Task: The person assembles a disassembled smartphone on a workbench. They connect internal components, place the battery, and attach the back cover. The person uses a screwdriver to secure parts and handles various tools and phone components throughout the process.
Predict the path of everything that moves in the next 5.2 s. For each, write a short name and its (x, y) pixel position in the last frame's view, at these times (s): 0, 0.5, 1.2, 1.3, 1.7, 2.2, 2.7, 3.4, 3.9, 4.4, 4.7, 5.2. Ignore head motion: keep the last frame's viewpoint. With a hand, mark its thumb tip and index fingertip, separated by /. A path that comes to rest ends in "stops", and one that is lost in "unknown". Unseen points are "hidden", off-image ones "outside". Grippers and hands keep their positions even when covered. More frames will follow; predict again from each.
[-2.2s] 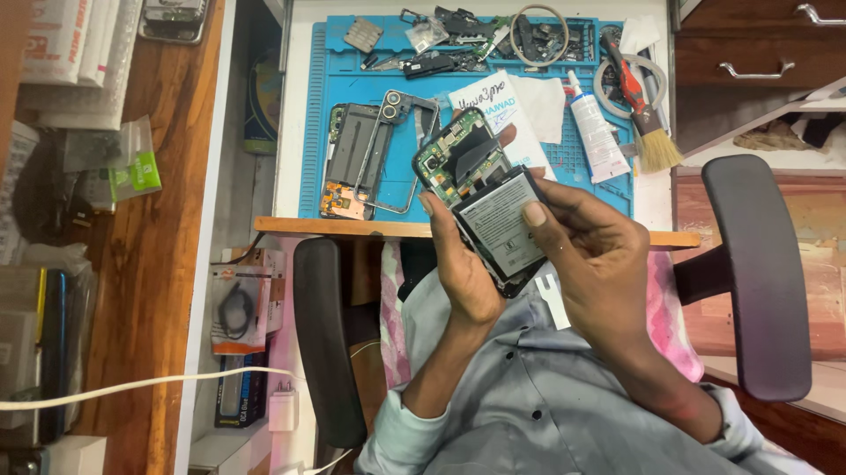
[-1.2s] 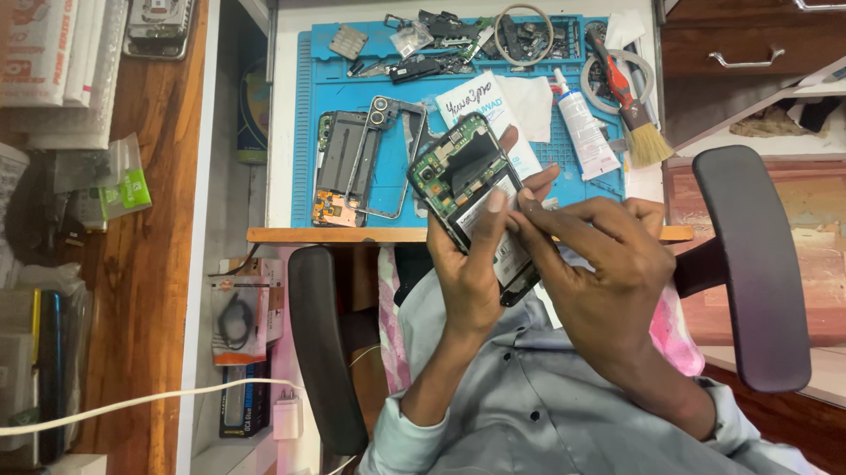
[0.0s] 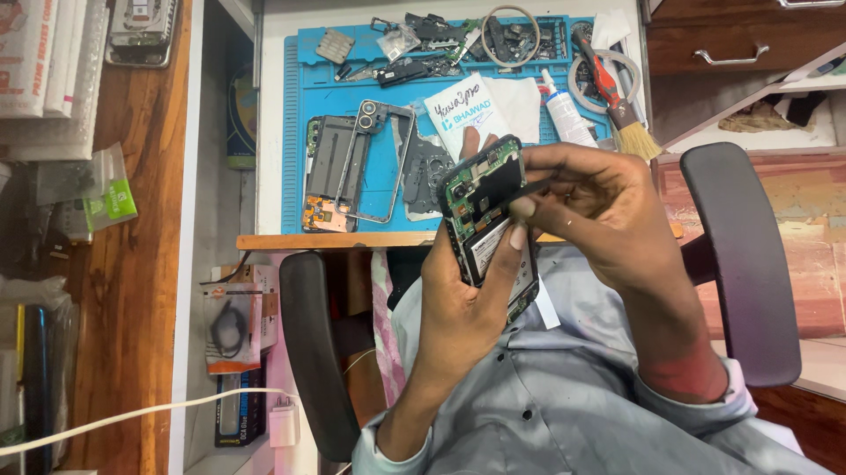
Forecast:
opened smartphone body: (490, 227) (489, 225) (475, 222) (473, 222) (482, 223) (468, 243) (525, 218) (489, 212) (494, 206) stops
phone battery with white label: (502, 257) (498, 251) (483, 248) (480, 242) (482, 249) (484, 258) hidden hidden hidden hidden hidden hidden
left hand: (521, 228)/(496, 157) (519, 228)/(497, 163) (499, 224)/(495, 196) (499, 219)/(495, 188) (533, 272)/(449, 147) (509, 286)/(448, 151) (542, 281)/(490, 142) (533, 241)/(453, 136) (525, 228)/(458, 130) (540, 229)/(456, 132) (541, 225)/(459, 133) (568, 233)/(461, 138)
right hand: (524, 208)/(513, 164) (524, 204)/(514, 155) (524, 200)/(529, 169) (522, 227)/(525, 197) (514, 251)/(500, 208) (505, 261)/(498, 216) (595, 290)/(553, 221) (544, 261)/(513, 216) (528, 259)/(516, 216) (524, 264)/(522, 220) stops

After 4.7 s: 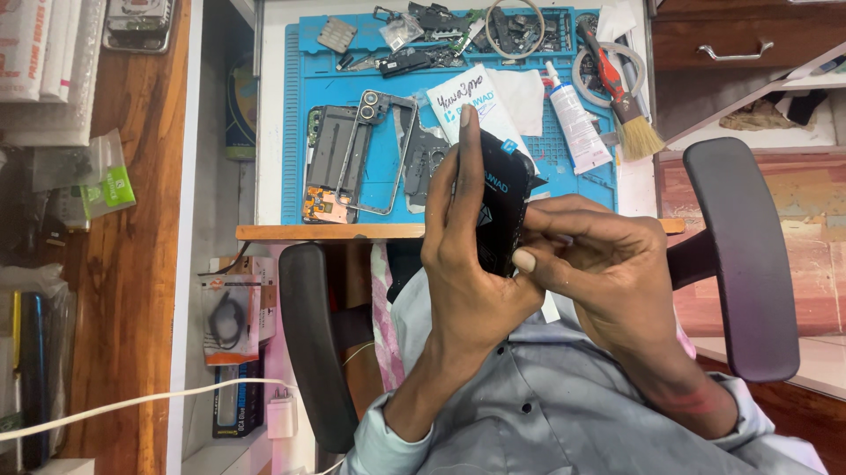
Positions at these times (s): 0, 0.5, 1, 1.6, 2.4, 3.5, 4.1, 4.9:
left hand: (545, 224)/(463, 130) (574, 232)/(465, 136) (560, 231)/(466, 137) (556, 240)/(467, 139) (562, 244)/(468, 140) (557, 240)/(469, 141) (542, 248)/(432, 141) (490, 240)/(453, 166)
right hand: (526, 263)/(527, 220) (527, 263)/(529, 216) (525, 263)/(528, 220) (525, 262)/(529, 221) (527, 265)/(530, 227) (526, 266)/(532, 227) (545, 234)/(529, 190) (593, 191)/(561, 148)

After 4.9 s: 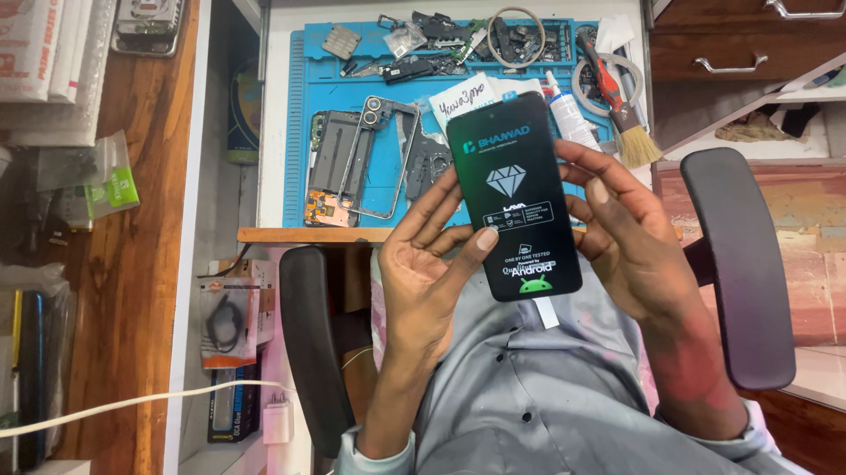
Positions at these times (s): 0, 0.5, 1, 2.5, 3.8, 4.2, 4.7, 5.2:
opened smartphone body: (514, 198) (525, 205) (505, 260) (447, 213) (485, 124) (487, 125) (518, 121) (521, 119)
phone battery with white label: hidden hidden hidden (475, 235) (492, 137) (495, 139) (522, 137) (526, 131)
small black speaker cover: hidden hidden hidden hidden hidden hidden (401, 164) (471, 164)
flat white screen package: (463, 103) (463, 103) (463, 103) (463, 103) (463, 103) (463, 103) (503, 131) (506, 131)
left hand: (495, 241)/(457, 168) (508, 245)/(468, 178) (495, 277)/(488, 212) (452, 191)/(465, 124) (424, 194)/(408, 176) (408, 174)/(405, 163) (399, 174)/(391, 156) (462, 178)/(462, 169)
right hand: (597, 194)/(564, 151) (563, 221)/(555, 170) (552, 406)/(520, 230) (551, 242)/(521, 239) (503, 130)/(517, 111) (472, 191)/(516, 106) (492, 179)/(554, 101) (502, 173)/(559, 92)

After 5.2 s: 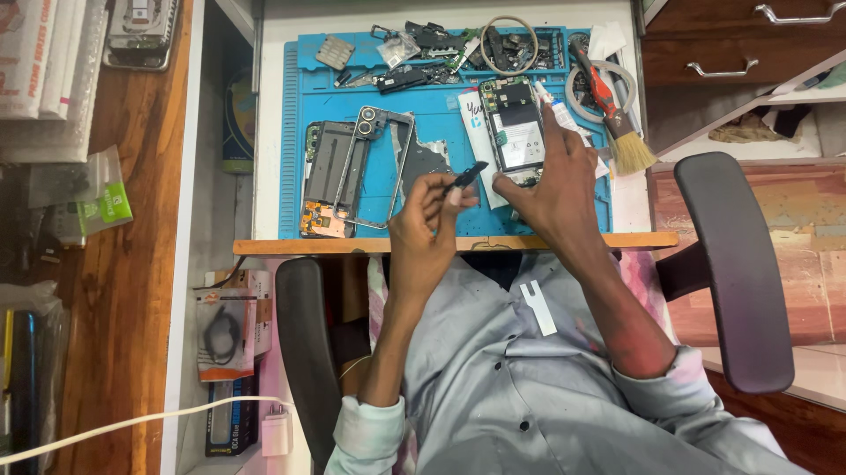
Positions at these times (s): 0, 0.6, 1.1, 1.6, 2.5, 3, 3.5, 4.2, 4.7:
opened smartphone body: (514, 131) (504, 129) (507, 131) (506, 134) (493, 143) (506, 141) stops
phone battery with white label: (520, 142) (509, 145) (512, 148) (513, 150) stops
small black speaker cover: (465, 177) (417, 186) (395, 185) (414, 187) (455, 147) (471, 149) (490, 168) (531, 184) (521, 193)
left hand: (457, 191)/(456, 182) (402, 187)/(407, 167) (389, 197)/(390, 173) (398, 191)/(408, 171) (456, 150)/(455, 128) (455, 151)/(446, 146) (438, 190)/(436, 161) (482, 202)/(479, 182) (509, 212)/(500, 185)
right hand: (497, 184)/(551, 103) (477, 180)/(534, 109) (488, 184)/(540, 112) (491, 191)/(539, 119) (492, 194)/(519, 125) (490, 191)/(535, 122) (516, 165)/(504, 161) (551, 184)/(539, 168) (538, 185)/(538, 176)

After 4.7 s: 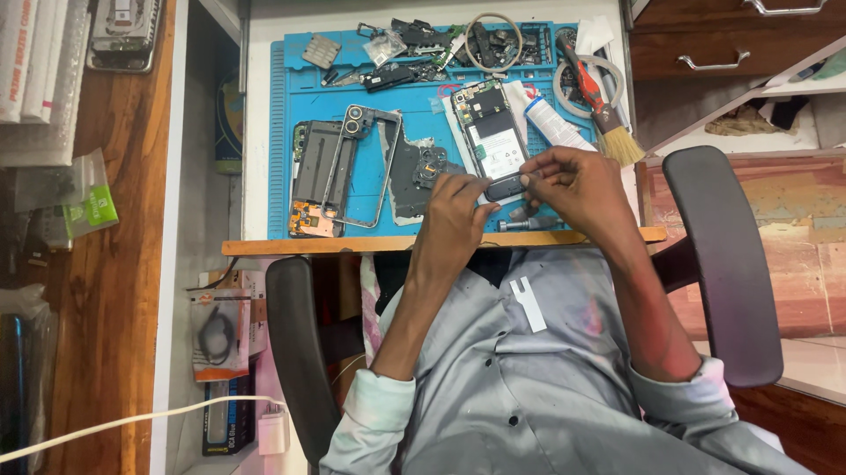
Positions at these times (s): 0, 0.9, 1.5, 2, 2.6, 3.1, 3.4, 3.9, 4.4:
phone housing frame with camera lenses: (362, 166) (362, 166) (362, 166) (362, 166) (361, 161) (493, 136) (507, 133) (488, 136) (442, 135)
left hand: (496, 209)/(487, 181) (491, 203)/(490, 190) (474, 210)/(485, 190) (475, 210)/(488, 181) (387, 186)/(343, 135) (519, 186)/(453, 128) (494, 167)/(467, 132) (486, 171)/(468, 140) (427, 153)/(415, 129)
right hand: (525, 181)/(525, 172) (517, 182)/(518, 175) (533, 177)/(536, 170) (527, 178)/(532, 171) (538, 172)/(544, 165) (508, 147)/(513, 105) (525, 107)/(513, 94) (509, 105)/(505, 89) (476, 100)/(454, 90)

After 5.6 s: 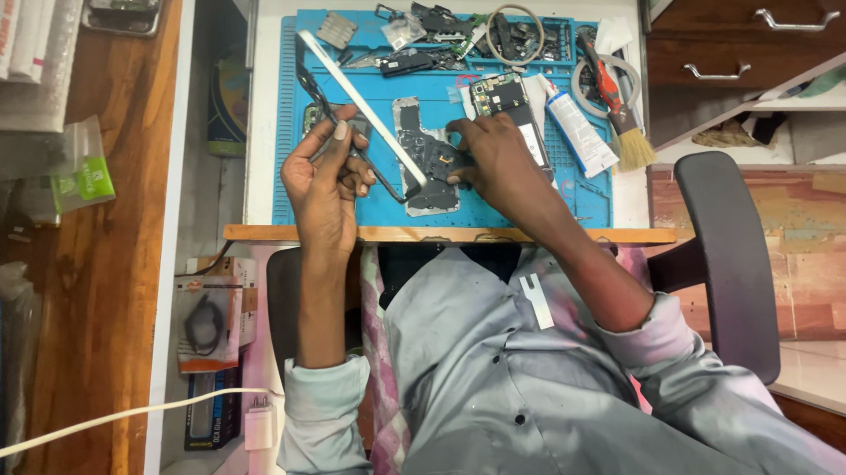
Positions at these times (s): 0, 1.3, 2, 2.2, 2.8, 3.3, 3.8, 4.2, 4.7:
phone housing frame with camera lenses: (357, 119) (376, 192) (391, 186) (392, 184) (413, 177) (427, 181) (432, 192) (438, 190) (426, 185)
black motherboard cover plate: (446, 164) (460, 166) (497, 110) (503, 95) (503, 96) (504, 97) (506, 95) (513, 94) (521, 94)
left hand: (344, 130)/(352, 112) (431, 172)/(422, 174) (443, 179)/(437, 166) (434, 165)/(433, 161) (417, 153)/(425, 156) (419, 157)/(417, 160) (413, 170)/(398, 128) (415, 173)/(389, 135) (413, 162)/(405, 150)
right hand: (455, 179)/(451, 129) (462, 190)/(486, 146) (511, 137)/(508, 83) (518, 112)/(515, 60) (513, 109)/(511, 58) (505, 102)/(505, 70) (499, 98)/(502, 68) (518, 78)/(524, 59) (523, 83)/(524, 65)

